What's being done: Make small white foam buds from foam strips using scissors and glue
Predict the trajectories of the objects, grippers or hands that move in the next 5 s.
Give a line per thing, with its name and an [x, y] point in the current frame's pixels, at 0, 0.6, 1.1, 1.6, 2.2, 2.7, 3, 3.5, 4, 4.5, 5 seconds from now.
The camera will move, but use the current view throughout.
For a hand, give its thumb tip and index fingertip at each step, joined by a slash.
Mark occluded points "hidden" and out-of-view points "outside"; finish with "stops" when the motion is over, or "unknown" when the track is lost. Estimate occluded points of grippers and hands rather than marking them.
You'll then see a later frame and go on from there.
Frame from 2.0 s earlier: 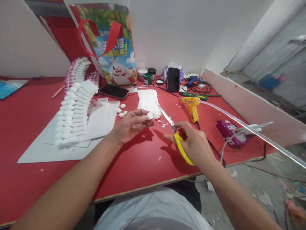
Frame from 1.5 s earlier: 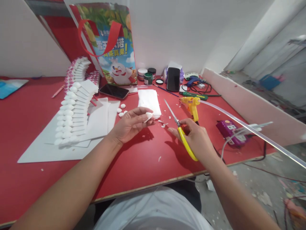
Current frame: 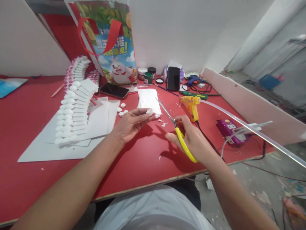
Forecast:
small white foam bud: [150, 112] [153, 113] [155, 114] [157, 115] [151, 112] [148, 111] [149, 112] [149, 115] [150, 115] stops
scissors with yellow and red handles: [178, 130] [169, 131] [169, 130] [176, 130] [171, 119] [172, 128] stops
left hand: [152, 115]/[150, 110] [155, 115]/[151, 114] [157, 116]/[152, 114] [159, 117]/[155, 114] [152, 114]/[152, 108] [152, 112]/[152, 110] [153, 111]/[151, 112] [150, 113]/[150, 113] [152, 113]/[149, 113] [153, 114]/[149, 111] [155, 114]/[151, 108]
right hand: [165, 133]/[174, 125] [153, 139]/[166, 126] [153, 136]/[165, 127] [163, 130]/[172, 129] [169, 121]/[175, 121] [147, 113]/[148, 111] [150, 114]/[150, 112] [150, 114]/[151, 113] [147, 116]/[151, 114] [148, 116]/[152, 115] [151, 113]/[154, 113]

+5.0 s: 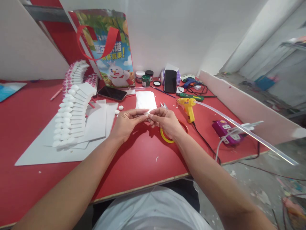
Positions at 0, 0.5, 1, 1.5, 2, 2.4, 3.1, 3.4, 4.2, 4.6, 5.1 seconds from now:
left hand: [151, 116]/[148, 110] [149, 111]/[147, 116] [151, 114]/[150, 112] [149, 115]/[150, 113] [146, 115]/[147, 110] [150, 116]/[150, 112] [149, 115]/[147, 110] [149, 116]/[148, 112] [155, 118]/[150, 114] [154, 117]/[151, 113] [149, 115]/[146, 111]
right hand: [147, 115]/[151, 115] [146, 115]/[145, 112] [145, 115]/[148, 115] [147, 114]/[148, 115] [146, 115]/[145, 110] [146, 117]/[148, 105] [148, 112]/[150, 113] [147, 112]/[148, 114] [148, 113]/[150, 116] [149, 113]/[150, 116] [182, 119]/[187, 127]

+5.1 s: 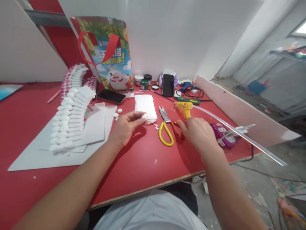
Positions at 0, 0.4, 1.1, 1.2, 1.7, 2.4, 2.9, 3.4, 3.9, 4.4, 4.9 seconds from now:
yellow hot glue gun: [185, 109] [185, 108] [171, 119] [171, 119] [170, 119] [170, 119] [169, 119] [173, 119] [184, 109] stops
right hand: [180, 122]/[185, 130] [178, 113]/[183, 118] [164, 122]/[169, 135] [164, 122]/[170, 135] [163, 122]/[170, 135] [163, 123]/[172, 137] [163, 122]/[172, 136] [166, 121]/[173, 135] [177, 112]/[182, 120] [181, 122]/[186, 120] [156, 115]/[148, 110]

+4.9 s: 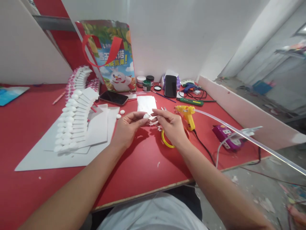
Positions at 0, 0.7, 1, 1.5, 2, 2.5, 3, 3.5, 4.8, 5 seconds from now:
right hand: [159, 116]/[150, 110] [156, 120]/[145, 115] [155, 120]/[144, 115] [158, 120]/[147, 113] [154, 123]/[144, 116] [153, 125]/[142, 116] [154, 121]/[146, 119] [154, 121]/[148, 117] [156, 119]/[155, 113] [157, 116]/[158, 115]

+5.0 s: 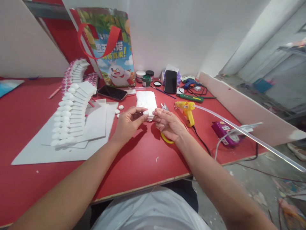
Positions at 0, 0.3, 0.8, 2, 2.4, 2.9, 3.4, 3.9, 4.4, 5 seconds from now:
small white foam bud: [146, 113] [146, 112] [146, 113] [149, 117] [146, 117] [152, 116] [153, 115] [150, 113] stops
left hand: [150, 115]/[147, 111] [150, 115]/[147, 109] [149, 116]/[150, 110] [153, 118]/[150, 117] [149, 118]/[145, 118] [150, 118]/[146, 115] [146, 112]/[143, 115] [151, 114]/[149, 113] [153, 117]/[153, 116] [150, 117]/[151, 113]
right hand: [156, 112]/[157, 111] [159, 108]/[163, 114] [163, 102]/[166, 117] [154, 109]/[153, 117] [147, 118]/[150, 118] [154, 116]/[154, 116] [154, 115]/[155, 114] [151, 114]/[152, 114] [148, 115]/[152, 116] [148, 117]/[151, 113]

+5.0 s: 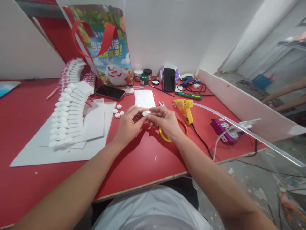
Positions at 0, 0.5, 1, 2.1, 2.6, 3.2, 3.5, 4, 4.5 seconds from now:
small white foam bud: [146, 113] [113, 94] [124, 107] [125, 104] hidden hidden hidden hidden hidden
thin white sheet: [144, 100] [144, 100] [144, 100] [144, 100] [144, 100] [144, 100] [143, 103] [143, 97] [145, 119]
left hand: [148, 116]/[149, 112] [120, 96]/[116, 94] [126, 108]/[126, 108] [144, 113]/[139, 114] [132, 109]/[133, 101] [132, 108]/[131, 102] [133, 108]/[132, 103] [127, 97]/[124, 94] [144, 112]/[139, 99]
right hand: [146, 115]/[149, 112] [154, 108]/[157, 109] [154, 109]/[156, 112] [163, 106]/[163, 97] [144, 110]/[146, 107] [147, 109]/[150, 109] [150, 112]/[149, 113] [156, 100]/[157, 102] [147, 96]/[148, 106]

